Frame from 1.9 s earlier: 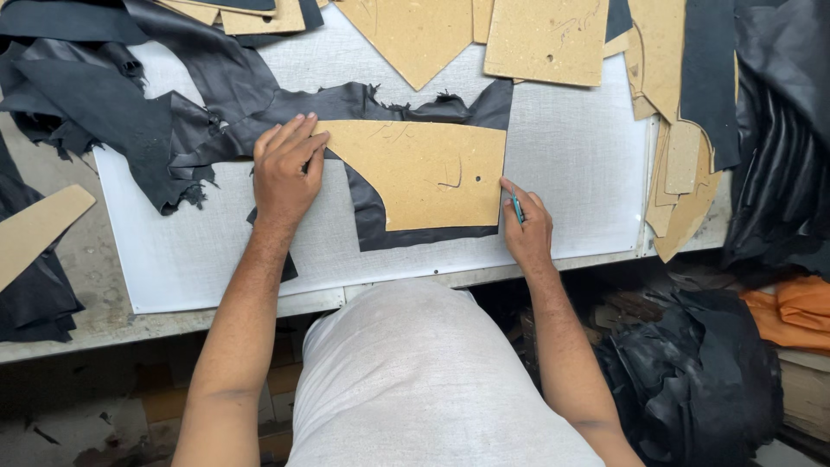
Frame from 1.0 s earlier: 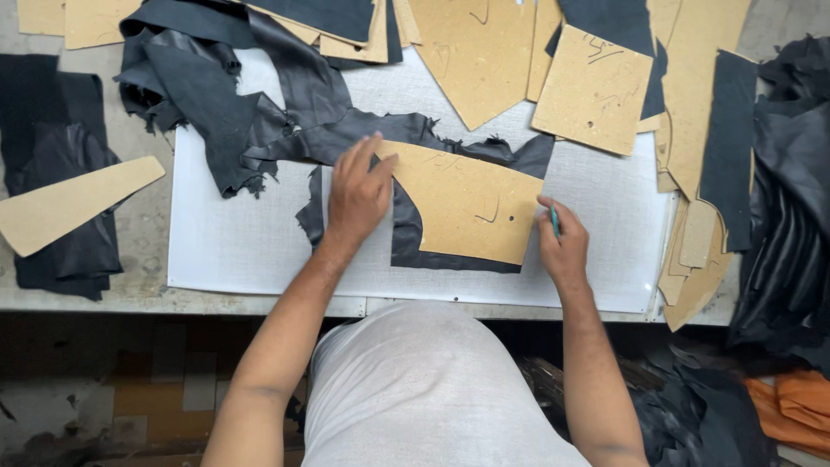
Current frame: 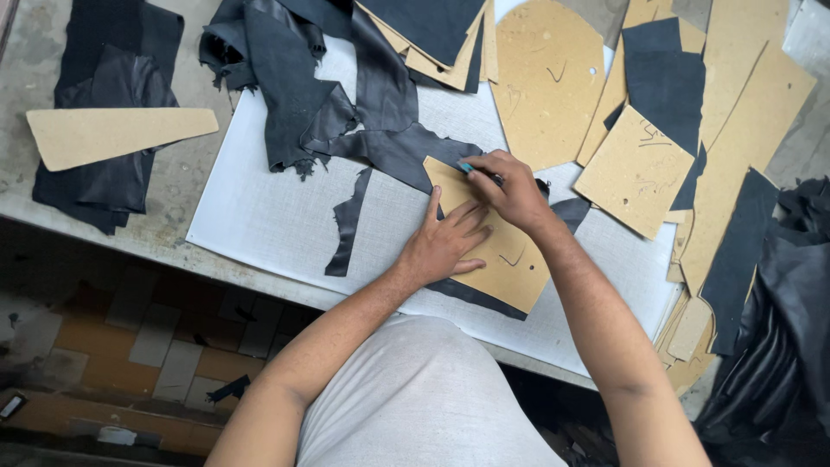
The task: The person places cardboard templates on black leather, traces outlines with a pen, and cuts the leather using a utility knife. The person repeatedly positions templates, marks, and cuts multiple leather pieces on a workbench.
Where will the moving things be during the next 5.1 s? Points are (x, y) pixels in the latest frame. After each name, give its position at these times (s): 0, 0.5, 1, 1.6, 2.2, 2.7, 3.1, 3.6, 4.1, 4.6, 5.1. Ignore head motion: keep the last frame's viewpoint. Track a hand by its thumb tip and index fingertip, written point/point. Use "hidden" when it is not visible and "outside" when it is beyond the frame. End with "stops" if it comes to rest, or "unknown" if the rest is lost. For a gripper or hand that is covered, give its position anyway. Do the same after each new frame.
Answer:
teal utility knife: (472, 170) (436, 99) (416, 166) (455, 236) (493, 303) (546, 316) (571, 335) (529, 322) (488, 308) (447, 295) (572, 363)
curved tapered cardboard template: (493, 243) (473, 233) (485, 241) (505, 249) (510, 254) (505, 244) (501, 249) (496, 244) (499, 235) (499, 243) (490, 292)
left hand: (481, 266)/(485, 229) (454, 262)/(459, 225) (463, 271)/(466, 234) (494, 273)/(500, 236) (466, 264)/(494, 235) (470, 266)/(513, 227) (466, 236)/(484, 217) (442, 170)/(473, 186) (452, 166)/(486, 187) (467, 183)/(490, 186) (469, 292)/(479, 273)
right hand: (472, 176)/(463, 160) (409, 154)/(395, 152) (422, 172)/(414, 162) (586, 254)/(582, 248) (493, 309)/(495, 298) (499, 299)/(491, 289) (562, 329)/(565, 315) (432, 204)/(436, 179) (457, 238)/(455, 216) (438, 298)/(446, 279) (558, 346)/(565, 339)

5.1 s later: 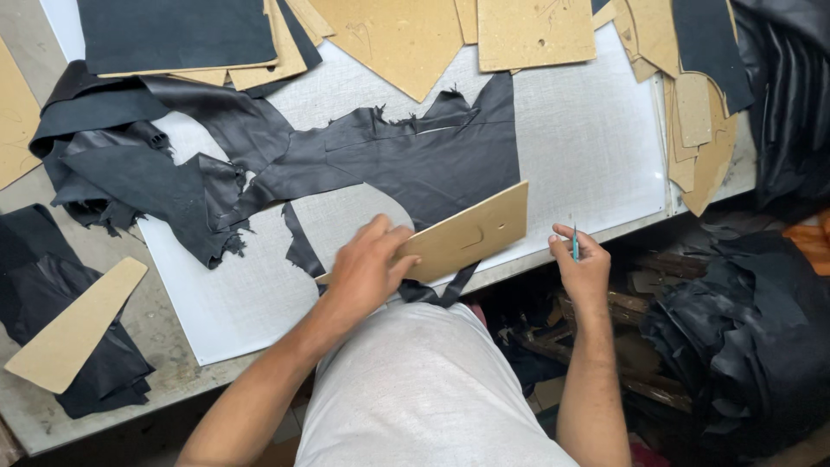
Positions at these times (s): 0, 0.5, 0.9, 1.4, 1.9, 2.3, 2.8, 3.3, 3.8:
teal utility knife: (575, 245) (588, 211) (586, 209) (604, 206) (636, 182) (634, 161) (550, 112) (580, 193) (576, 189)
curved tapered cardboard template: (447, 240) (346, 136) (347, 146) (366, 135) (428, 130) (547, 199) (542, 199) (541, 194) (541, 190)
curved tapered black leather panel: (434, 169) (506, 192) (518, 196) (519, 186) (542, 197) (527, 165) (527, 165) (484, 172) (566, 143)
long jagged black leather offcut: (415, 117) (415, 117) (415, 117) (415, 117) (415, 117) (415, 117) (461, 141) (455, 129) (455, 129)
left hand: (418, 261)/(415, 238) (357, 214)/(350, 179) (521, 188)/(524, 151) (392, 149)/(348, 108) (423, 158)/(412, 153) (567, 249)/(549, 208) (583, 221)/(573, 178) (549, 157)/(530, 146) (547, 132)/(533, 125)
right hand: (551, 238)/(555, 226) (558, 205)/(566, 200) (560, 205)/(571, 219) (578, 204)/(589, 212) (608, 181)/(603, 176) (611, 172)/(614, 151) (540, 135)/(547, 115) (566, 213)/(561, 170) (560, 225)/(556, 172)

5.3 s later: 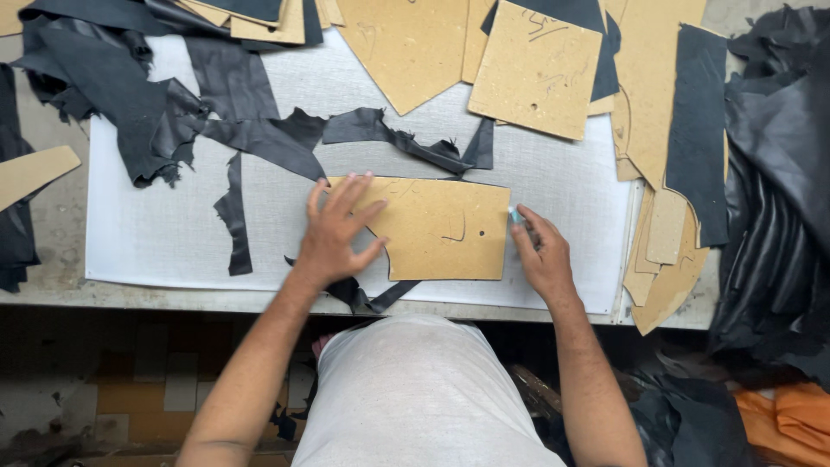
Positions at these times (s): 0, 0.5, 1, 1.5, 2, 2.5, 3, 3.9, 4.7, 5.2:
teal utility knife: (517, 218) (522, 193) (527, 168) (613, 190) (617, 253) (616, 248) (558, 237) (443, 184) (494, 197) (524, 169)
curved tapered cardboard template: (432, 226) (434, 226) (431, 227) (429, 235) (419, 226) (349, 38) stops
large ragged black leather hide: (149, 97) (149, 97) (149, 97) (149, 97) (149, 97) (149, 97) (149, 97) (159, 111) (202, 22) (197, 127)
curved tapered black leather panel: hidden hidden hidden (454, 188) (467, 230) outside stops
long jagged black leather offcut: (363, 127) (363, 127) (363, 127) (461, 154) (510, 161) (483, 160) (292, 328) hidden hidden hidden
small V-shaped black leather offcut: (363, 297) (363, 297) (363, 297) (363, 297) (363, 297) (363, 297) (320, 306) hidden hidden hidden
left hand: (387, 240)/(386, 202) (438, 259)/(424, 202) (436, 263)/(412, 188) (426, 262)/(405, 178) (435, 221)/(436, 218) (444, 184)/(453, 150) (241, 367)/(241, 356) (1, 176)/(6, 147) outside (6, 104)/(26, 112)
right hand: (508, 228)/(512, 206) (426, 191)/(402, 170) (510, 175)/(517, 141) (590, 182)/(602, 169) (611, 232)/(613, 221) (606, 228)/(609, 220) (565, 197)/(556, 190) (434, 155)/(440, 153) (486, 146)/(493, 146) (487, 147)/(503, 145)

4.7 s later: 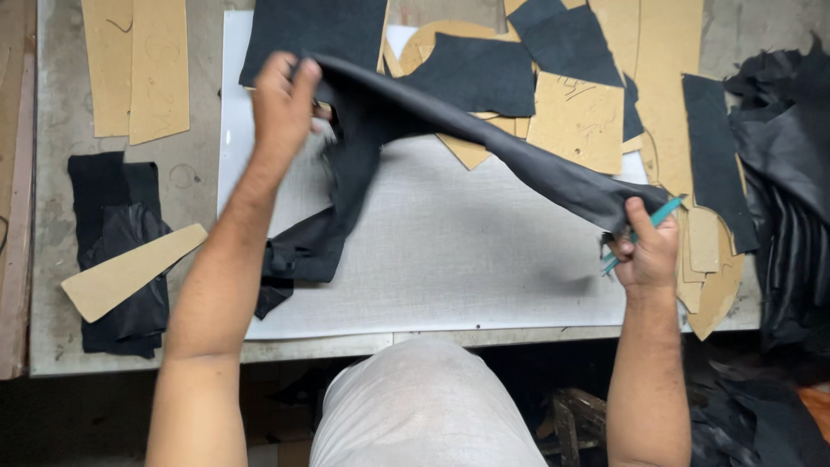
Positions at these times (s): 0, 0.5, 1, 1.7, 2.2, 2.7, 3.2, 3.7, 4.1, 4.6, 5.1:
teal utility knife: (643, 233) (641, 209) (600, 235) (499, 219) (499, 203) (584, 271) (586, 246) (641, 238) (583, 268) (592, 279) (637, 256)
large ragged black leather hide: (402, 130) (387, 204) (374, 231) (381, 242) (441, 264) (411, 209) (396, 216) (424, 231) (398, 238) (395, 246) (400, 240)
left hand: (314, 65)/(313, 66) (294, 204)/(293, 208) (364, 314)/(355, 325) (389, 246)/(371, 248) (395, 369)/(434, 355) (353, 214)/(344, 177) (299, 268)/(255, 264) (280, 260)/(240, 255) (211, 266)/(195, 244) (465, 224)/(463, 191) (558, 322)/(578, 269)
right hand: (633, 197)/(635, 196) (607, 196)/(618, 192) (573, 231)/(582, 230) (474, 218)/(464, 209) (465, 210)/(462, 198) (573, 244)/(582, 231) (567, 233)/(559, 241) (606, 234)/(618, 226) (557, 267)/(567, 266) (568, 274)/(574, 277) (620, 240)/(611, 235)

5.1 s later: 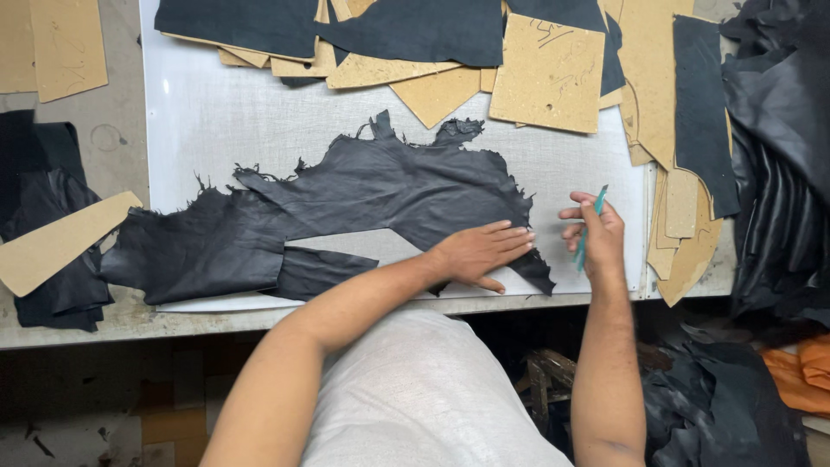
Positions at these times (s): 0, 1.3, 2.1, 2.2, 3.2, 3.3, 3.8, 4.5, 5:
teal utility knife: (591, 223) (523, 175) (535, 211) (538, 214) (561, 219) (574, 216) (604, 233) (605, 201) (613, 128)
large ragged black leather hide: (337, 208) (316, 210) (328, 208) (330, 205) (339, 199) (339, 193) (339, 206) stops
square cardboard template: (547, 74) (547, 74) (547, 74) (547, 74) (547, 74) (547, 74) (559, 71) outside (419, 38)
matte dark leather panel: (560, 13) (560, 13) (560, 13) (560, 13) (560, 13) (560, 13) (560, 13) (560, 13) (582, 21)
left hand: (504, 293)/(528, 237) (438, 145)/(444, 122) (337, 219)/(293, 172) (344, 206)/(323, 172) (477, 264)/(481, 195) (495, 281)/(503, 226) (541, 127)/(512, 88) (457, 24)/(454, 13) (429, 210)/(414, 178)
right hand: (575, 205)/(567, 199) (511, 166)/(507, 154) (507, 213)/(523, 204) (506, 211)/(522, 204) (544, 207)/(541, 213) (558, 209)/(550, 212) (585, 222)/(578, 223) (603, 180)/(596, 164) (616, 94)/(618, 91)

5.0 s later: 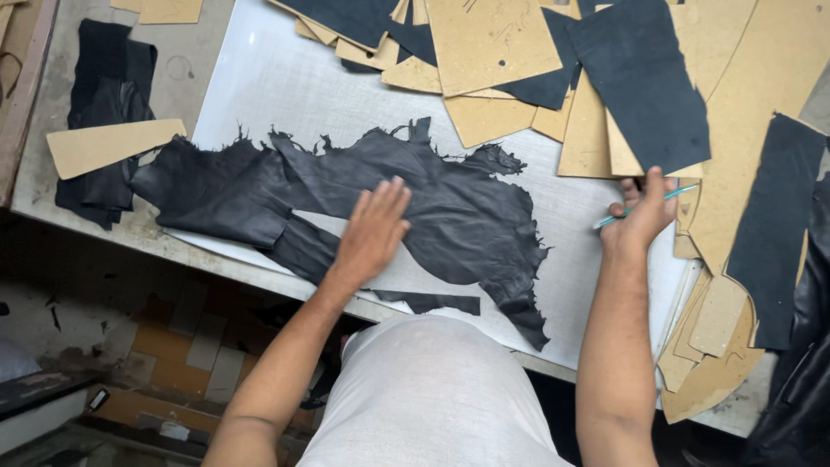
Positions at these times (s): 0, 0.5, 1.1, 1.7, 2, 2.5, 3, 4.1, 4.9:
teal utility knife: (642, 208) (736, 231) (638, 418) (472, 344) (478, 281) (504, 186) (528, 203) (350, 220) (489, 280)
large ragged black leather hide: (350, 195) (350, 195) (350, 195) (350, 195) (350, 195) (350, 195) (350, 195) (261, 193) (236, 187)
long rectangular cardboard template: (629, 145) (716, 169) (643, 299) (359, 115) (371, 202) (381, 195) (382, 196) (391, 208) (389, 194)
matte dark leather panel: (645, 84) (682, 110) (626, 153) stops
left hand: (409, 226)/(406, 189) (382, 236)/(338, 169) (422, 283)/(425, 226) (326, 139)/(329, 93) (398, 196)/(412, 158) (457, 260)/(472, 207) (460, 261)/(474, 207) (340, 126)/(331, 129) (344, 179)/(344, 140)
right hand: (655, 171)/(660, 169) (756, 186)/(770, 178) (667, 392)/(673, 382) (470, 316)/(468, 300) (472, 270)/(476, 253) (488, 182)/(500, 190) (511, 195)/(517, 198) (323, 230)/(345, 180) (466, 260)/(476, 250)

